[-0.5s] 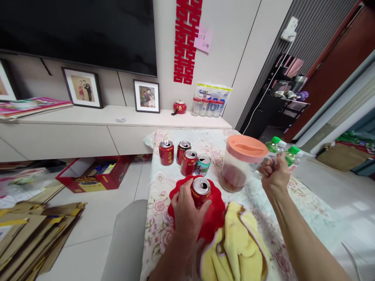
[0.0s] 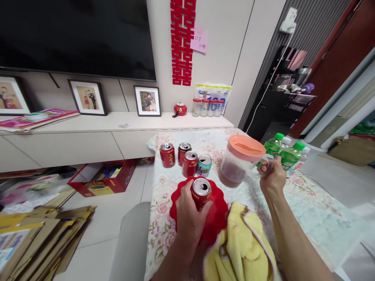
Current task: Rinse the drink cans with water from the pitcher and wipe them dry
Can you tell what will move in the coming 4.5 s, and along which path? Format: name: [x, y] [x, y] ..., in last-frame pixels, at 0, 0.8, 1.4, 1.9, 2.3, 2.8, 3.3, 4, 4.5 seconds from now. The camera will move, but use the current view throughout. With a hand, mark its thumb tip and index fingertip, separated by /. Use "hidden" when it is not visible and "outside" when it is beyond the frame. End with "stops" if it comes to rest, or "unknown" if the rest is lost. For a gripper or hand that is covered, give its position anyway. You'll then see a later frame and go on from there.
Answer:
red drink can: [201, 194] [200, 195] [200, 194] [199, 194] [200, 194] [200, 194] [205, 197] stops
yellow cloth: [241, 247] [241, 247] [241, 247] [241, 247] [241, 247] [238, 260] [242, 251] [233, 245] [236, 238]
left hand: [205, 199]/[193, 181] [206, 199]/[192, 181] [206, 200]/[193, 181] [206, 200]/[193, 180] [206, 199]/[193, 180] [207, 200]/[193, 180] [211, 204]/[199, 181] [213, 204]/[203, 183] [211, 203]/[200, 182]
right hand: [278, 154]/[271, 163] [316, 243]/[286, 251] unknown

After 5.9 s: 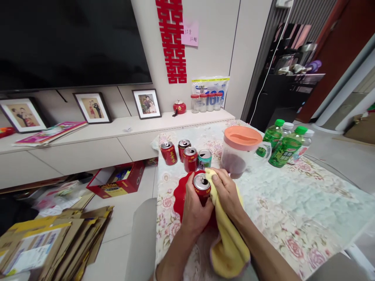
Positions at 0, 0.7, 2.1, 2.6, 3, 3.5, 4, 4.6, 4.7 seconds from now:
red drink can: [202, 190] [207, 185] [206, 195] [201, 195] [200, 195] [207, 199] [196, 193] [199, 196] [201, 197]
yellow cloth: [227, 230] [234, 230] [237, 248] [230, 245] [232, 246] [236, 246] [232, 256] [231, 243] [232, 244]
left hand: [210, 195]/[194, 173] [217, 190]/[201, 171] [221, 204]/[196, 177] [210, 203]/[187, 177] [212, 199]/[186, 176] [202, 193]/[195, 177] [192, 192]/[183, 176] [196, 194]/[186, 174] [200, 195]/[189, 176]
right hand: [213, 174]/[206, 169] [221, 176]/[214, 172] [225, 199]/[223, 183] [216, 185]/[207, 191] [220, 190]/[212, 179] [224, 192]/[220, 178] [213, 212]/[208, 201] [215, 189]/[208, 185] [219, 190]/[211, 182]

